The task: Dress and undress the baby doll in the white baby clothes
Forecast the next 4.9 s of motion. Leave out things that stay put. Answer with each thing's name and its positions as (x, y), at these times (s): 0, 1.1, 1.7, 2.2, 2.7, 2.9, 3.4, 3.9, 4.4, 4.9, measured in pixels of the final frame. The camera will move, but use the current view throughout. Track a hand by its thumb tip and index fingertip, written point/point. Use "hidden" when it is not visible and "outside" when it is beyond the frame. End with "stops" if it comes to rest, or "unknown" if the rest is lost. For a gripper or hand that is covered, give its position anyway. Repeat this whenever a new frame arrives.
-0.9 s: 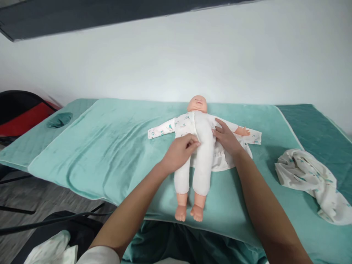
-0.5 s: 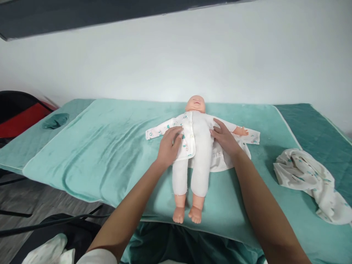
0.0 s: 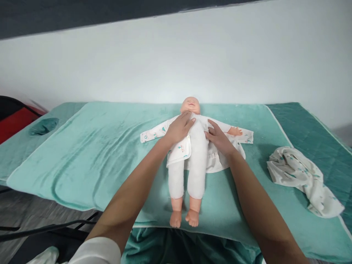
left hand: (195, 119)/(196, 119) (209, 121)/(215, 119) (209, 127)/(207, 126) (204, 121)/(210, 122) (185, 122)/(193, 123) (186, 133)/(192, 134) (189, 152)/(191, 152) (167, 150)/(170, 144) (142, 141)/(143, 132) (140, 140)/(140, 132)
right hand: (204, 132)/(206, 120) (222, 134)/(230, 138) (254, 116)/(256, 127) (209, 143)/(205, 132) (208, 136)/(206, 136) (204, 142)/(206, 149) (204, 165)/(204, 160) (214, 167)/(213, 167) (237, 138)/(246, 134) (244, 128)/(247, 124)

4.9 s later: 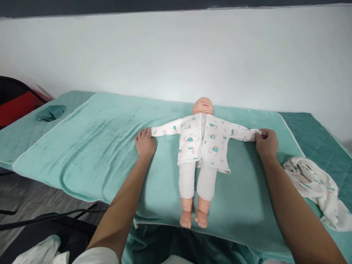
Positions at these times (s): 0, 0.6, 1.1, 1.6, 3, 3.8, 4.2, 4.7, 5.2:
baby doll: (200, 150) (200, 150) (200, 150) (200, 150) (200, 150) (203, 142) (201, 140) stops
white printed baby shirt: (203, 139) (202, 139) (201, 140) (202, 139) (202, 139) (205, 132) (204, 131) stops
left hand: (150, 136)/(150, 128) (176, 140)/(179, 138) (181, 135)/(181, 137) (175, 134)/(175, 136) (174, 166)/(175, 160) (189, 125)/(193, 125) (178, 119)/(183, 119) (165, 133)/(159, 127) (194, 148)/(194, 141)
right hand: (257, 134)/(260, 130) (223, 134)/(221, 128) (202, 119)/(205, 119) (215, 140)/(216, 131) (227, 170)/(229, 160) unknown

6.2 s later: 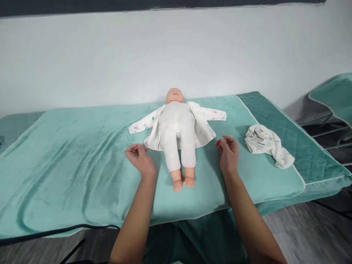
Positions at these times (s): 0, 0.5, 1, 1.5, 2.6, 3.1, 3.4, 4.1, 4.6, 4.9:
white printed baby pants: (268, 143) (267, 141) (209, 164) (169, 169) (113, 168) (146, 183) (150, 184) (157, 174) (160, 171) (167, 166)
left hand: (141, 145)/(138, 146) (161, 156)/(167, 152) (170, 166)/(172, 150) (155, 168)/(159, 163) unknown
right hand: (222, 139)/(225, 136) (259, 148)/(262, 142) (222, 150)/(216, 144) (176, 147)/(173, 146) unknown

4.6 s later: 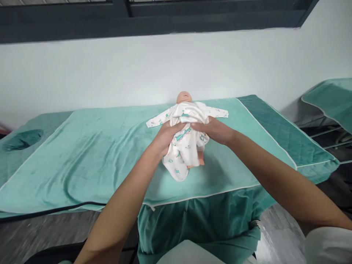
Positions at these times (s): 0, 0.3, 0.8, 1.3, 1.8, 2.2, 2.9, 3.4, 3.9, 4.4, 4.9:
white printed baby pants: (184, 139) (187, 137) (195, 158) (196, 163) (197, 160) (190, 144) (186, 141) (185, 135) stops
left hand: (189, 124)/(190, 122) (185, 116)/(194, 120) (203, 143)/(203, 145) (204, 152)/(205, 153) (203, 151)/(206, 146) (194, 128)/(193, 128) (188, 130)/(185, 128) (186, 116)/(181, 117) (185, 117)/(183, 120) (187, 125)/(186, 126) (182, 121)/(182, 124)
right hand: (190, 126)/(186, 129) (195, 111)/(186, 113) (205, 154)/(200, 151) (203, 157)/(201, 152) (208, 148)/(207, 148) (205, 134)/(206, 133) (202, 130)/(200, 123) (182, 124)/(184, 128) (186, 128)/(184, 126) (187, 122)/(183, 122) (184, 133)/(181, 129)

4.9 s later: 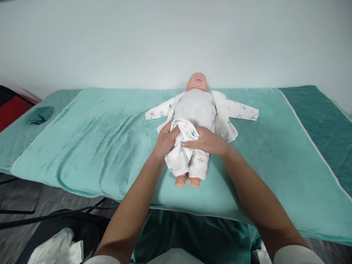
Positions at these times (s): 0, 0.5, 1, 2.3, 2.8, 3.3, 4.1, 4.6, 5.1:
white printed baby pants: (186, 147) (186, 146) (190, 163) (187, 177) (186, 177) (184, 169) (186, 153) (190, 150) (189, 151)
left hand: (182, 124)/(184, 126) (183, 126)/(185, 125) (192, 170)/(190, 168) (179, 189)/(178, 181) (179, 182)/(174, 181) (170, 158)/(171, 157) (172, 129)/(174, 127) (173, 132)/(174, 128) (169, 125)/(174, 131)
right hand: (181, 144)/(180, 135) (185, 139)/(181, 128) (187, 149)/(184, 148) (188, 165)/(191, 163) (188, 164)/(192, 162) (187, 166)/(189, 159) (187, 142)/(188, 142) (198, 125)/(202, 134) (202, 129)/(206, 127)

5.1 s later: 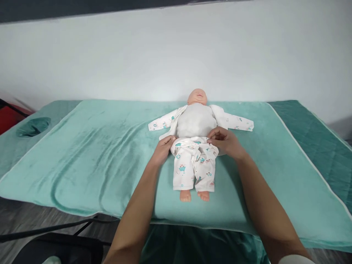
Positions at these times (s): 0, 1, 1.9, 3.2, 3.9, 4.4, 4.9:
white printed baby pants: (195, 161) (194, 161) (196, 152) (196, 154) (196, 154) (197, 154) (200, 154)
left hand: (174, 137)/(179, 143) (192, 141)/(188, 145) (186, 122)/(177, 122) (180, 130)/(178, 126) unknown
right hand: (207, 141)/(209, 138) (203, 139)/(203, 131) (215, 127)/(216, 130) (214, 130)/(215, 131) (209, 133)/(209, 128) (211, 131)/(212, 124) (212, 130)/(217, 127)

